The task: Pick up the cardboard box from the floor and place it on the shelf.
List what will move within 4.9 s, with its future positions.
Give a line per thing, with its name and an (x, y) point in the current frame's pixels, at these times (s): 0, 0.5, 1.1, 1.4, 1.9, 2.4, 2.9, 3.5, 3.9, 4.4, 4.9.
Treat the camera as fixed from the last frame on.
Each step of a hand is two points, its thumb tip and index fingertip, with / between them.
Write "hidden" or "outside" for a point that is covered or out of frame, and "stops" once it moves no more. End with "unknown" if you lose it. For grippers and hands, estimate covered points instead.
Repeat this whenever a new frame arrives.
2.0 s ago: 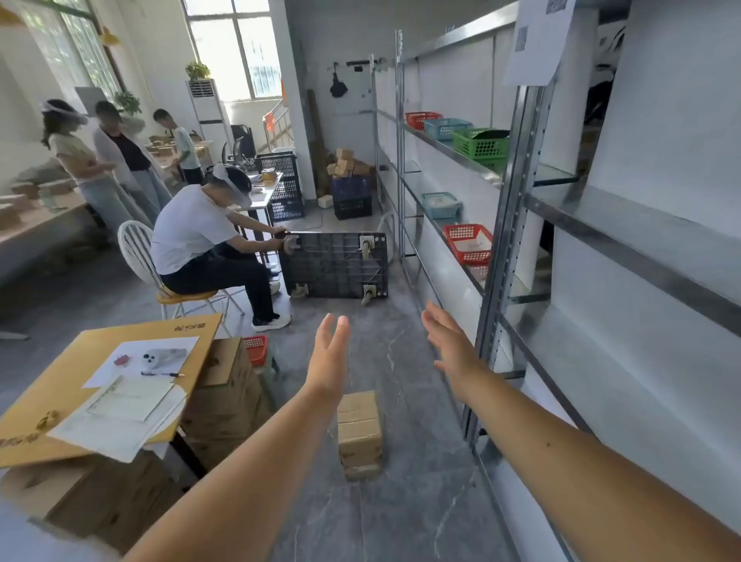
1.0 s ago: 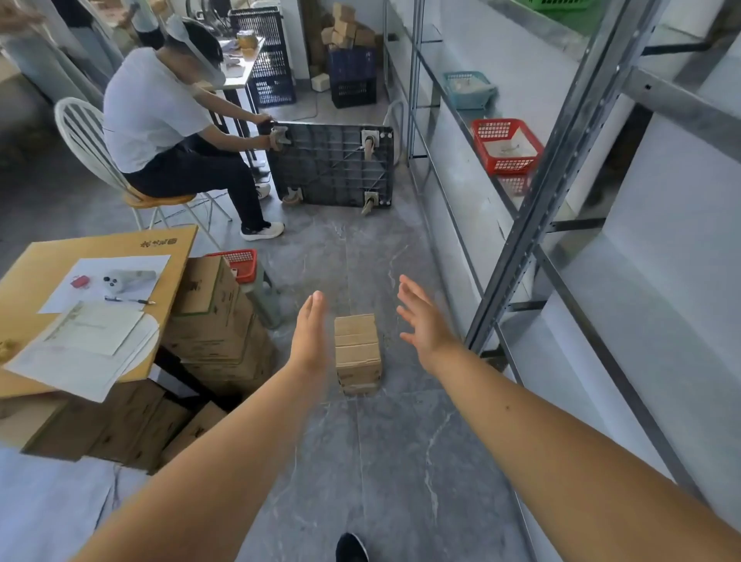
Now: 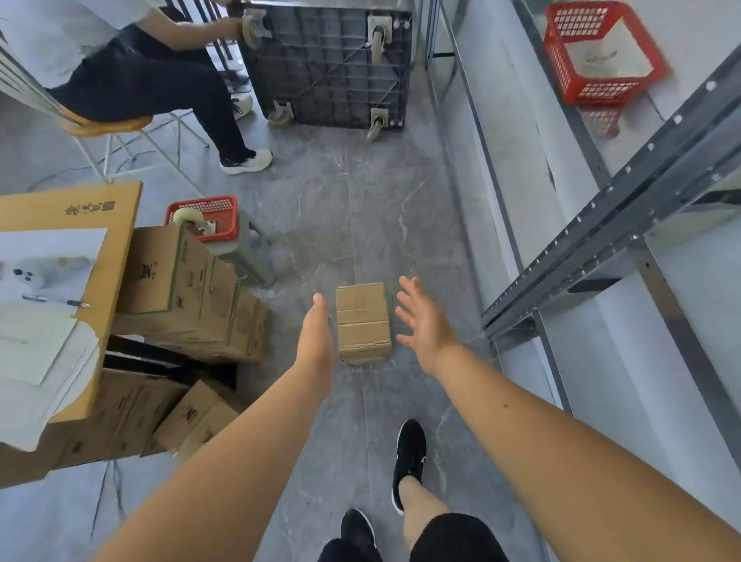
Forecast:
large cardboard box with shipping label and note: (362, 320) (362, 320) (362, 320) (362, 320) (362, 320) (362, 322) (364, 322) (365, 240) (349, 124) outside hidden
left hand: (317, 293)/(319, 301) (329, 286)/(330, 299) (323, 307)/(323, 323) (321, 311)/(323, 326) (332, 312)/(335, 324) (334, 314)/(340, 326) (335, 312)/(342, 324) (324, 227)/(327, 243) (284, 96)/(294, 129) outside unknown
right hand: (411, 278)/(401, 279) (410, 275)/(401, 279) (390, 299)/(386, 306) (389, 303)/(386, 310) (390, 307)/(390, 310) (383, 306)/(383, 313) (381, 310)/(383, 311) (386, 228)/(394, 229) (385, 99)/(384, 98) outside unknown

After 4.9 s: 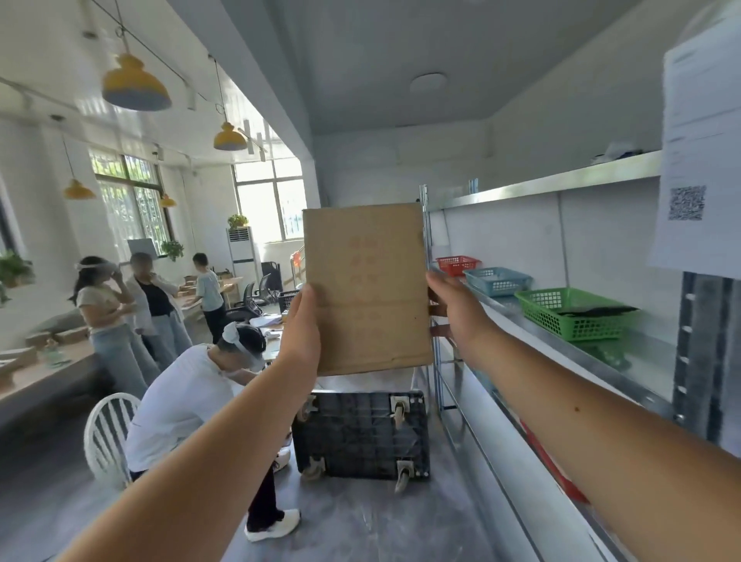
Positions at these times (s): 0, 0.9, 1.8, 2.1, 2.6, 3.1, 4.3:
large cardboard box with shipping label and note: (367, 289) (362, 280) (358, 272) (352, 287) (359, 303) (352, 304) (334, 279)
left hand: (305, 283)/(308, 292) (307, 280)/(325, 284) (288, 303)/(296, 303) (282, 276)/(313, 287) (285, 274)/(312, 294) (272, 278)/(310, 291) (281, 254)/(221, 236)
right hand: (424, 273)/(412, 280) (440, 247)/(416, 266) (439, 252)/(410, 273) (431, 251)/(407, 270) (411, 259)/(395, 283) (408, 260)/(387, 275) (377, 325)/(379, 269)

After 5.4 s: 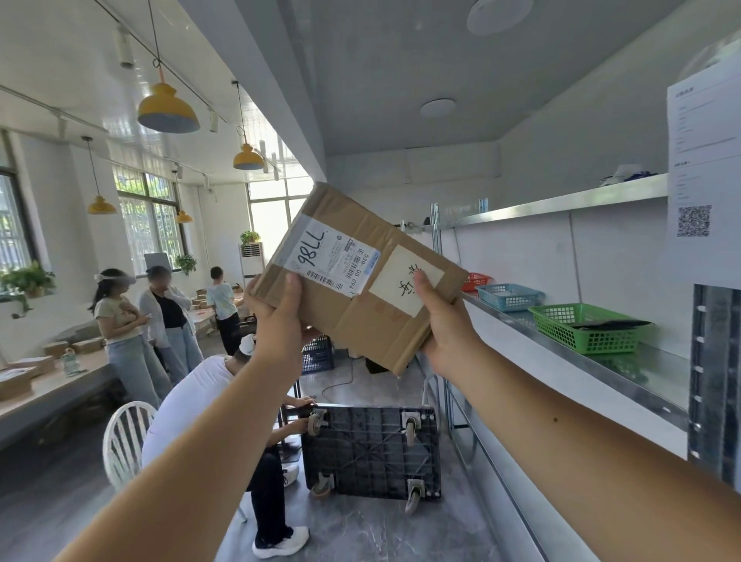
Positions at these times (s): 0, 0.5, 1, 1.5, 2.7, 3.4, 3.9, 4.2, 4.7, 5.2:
large cardboard box with shipping label and note: (359, 278) (360, 273) (350, 271) (357, 280) (353, 289) (344, 302) (349, 311) (363, 323) (472, 337) (650, 369)
left hand: (295, 275)/(271, 278) (277, 290)/(284, 301) (279, 291)/(304, 302) (260, 293)/(281, 298) (292, 295)/(326, 309) (273, 296)/(294, 297) (283, 303)/(305, 310) (298, 314)/(324, 319) (398, 316)/(428, 330) (525, 337)/(557, 347)
right hand: (410, 277)/(415, 275) (392, 289)/(402, 277) (412, 279)/(417, 266) (407, 268)/(434, 258) (378, 281)/(383, 260) (403, 268)/(384, 278) (406, 281)/(386, 306) (421, 292)/(398, 304) (542, 304)/(521, 318) outside/(734, 354)

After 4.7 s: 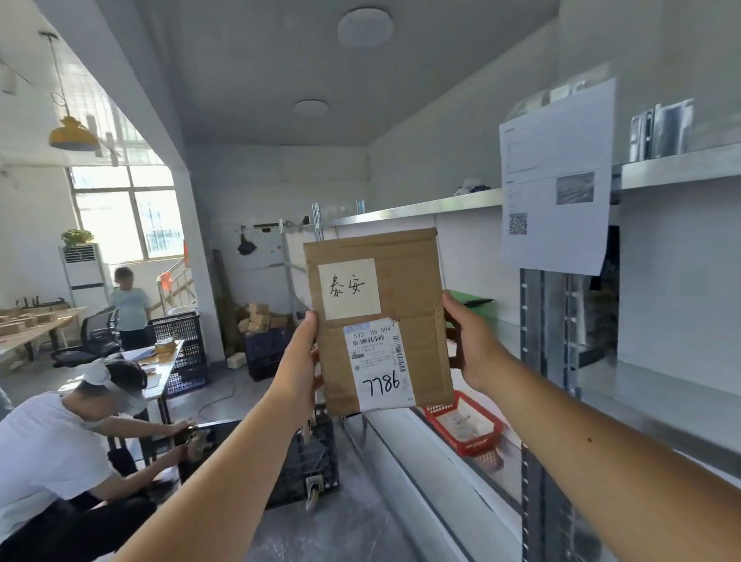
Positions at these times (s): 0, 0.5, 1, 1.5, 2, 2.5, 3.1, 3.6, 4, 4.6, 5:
large cardboard box with shipping label and note: (379, 322) (497, 326) (626, 328) outside outside hidden hidden hidden hidden hidden hidden
left hand: (311, 311)/(337, 321) (425, 316)/(444, 322) (548, 307)/(559, 319) (687, 326)/(720, 339) outside unknown
right hand: (434, 288)/(415, 302) (591, 293)/(547, 311) outside/(711, 315) outside unknown

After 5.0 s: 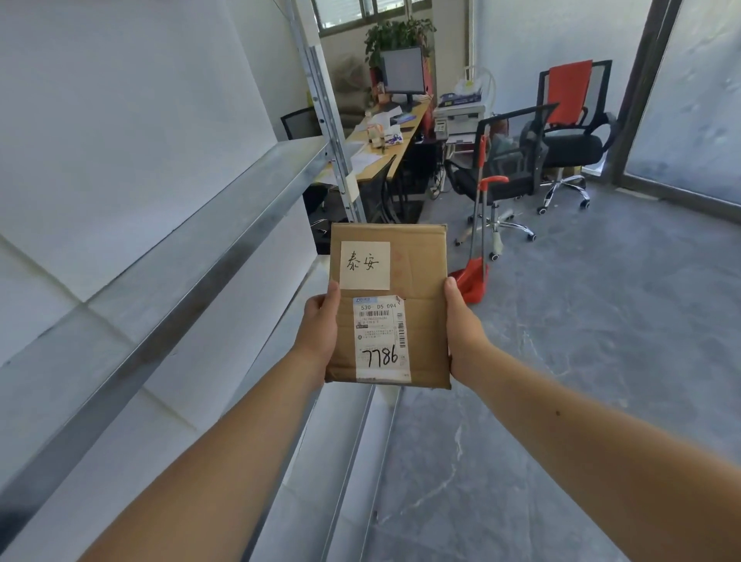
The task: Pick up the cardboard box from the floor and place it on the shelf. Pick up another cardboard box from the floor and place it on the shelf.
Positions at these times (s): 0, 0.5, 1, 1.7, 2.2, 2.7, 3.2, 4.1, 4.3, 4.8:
large cardboard box with shipping label and note: (389, 305) (377, 307) (353, 322) (317, 307) (304, 302) (302, 299) (304, 299) (304, 299) (304, 299) hidden
left hand: (329, 280)/(340, 293) (345, 290)/(346, 301) (323, 298)/(307, 284) (331, 288)/(315, 287) (328, 287)/(299, 281) (325, 286)/(295, 278) (323, 277)/(299, 277) (133, 483)/(66, 503) outside unknown
right hand: (448, 278)/(431, 301) (426, 285)/(408, 307) (386, 301)/(383, 324) (348, 292)/(346, 306) (335, 284)/(333, 297) (331, 280)/(328, 294) (336, 274)/(336, 288) (187, 406)/(196, 427) outside unknown

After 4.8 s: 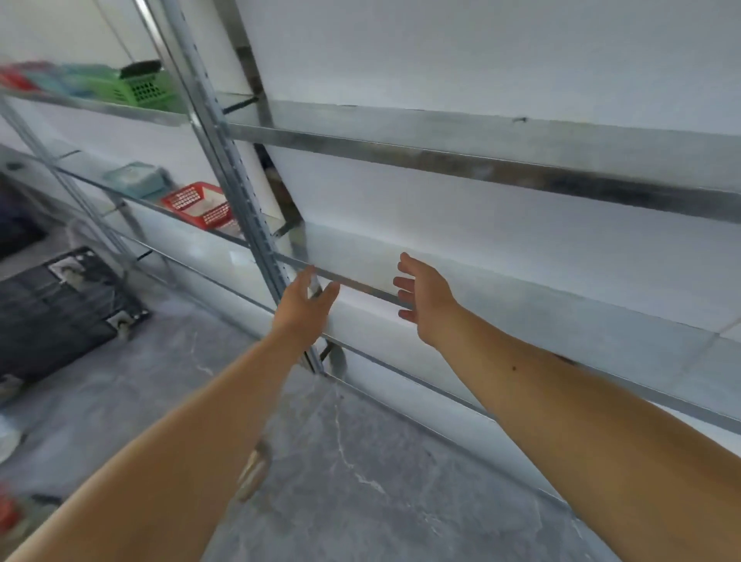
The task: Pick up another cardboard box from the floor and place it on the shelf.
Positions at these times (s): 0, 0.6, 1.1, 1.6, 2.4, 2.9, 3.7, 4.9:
left hand: (336, 278)/(312, 263) (158, 331)/(139, 335) (120, 326)/(112, 335) (84, 360)/(88, 371) (120, 394)/(123, 405) (156, 413)/(167, 420) (185, 439)/(193, 445) (202, 461)/(208, 466)
right hand: (400, 258)/(395, 269) (215, 296)/(221, 305) (169, 295)/(170, 306) (122, 332)/(132, 342) (141, 380)/(142, 384) (171, 393)/(169, 393) (205, 415)/(210, 418) (232, 434)/(242, 432)

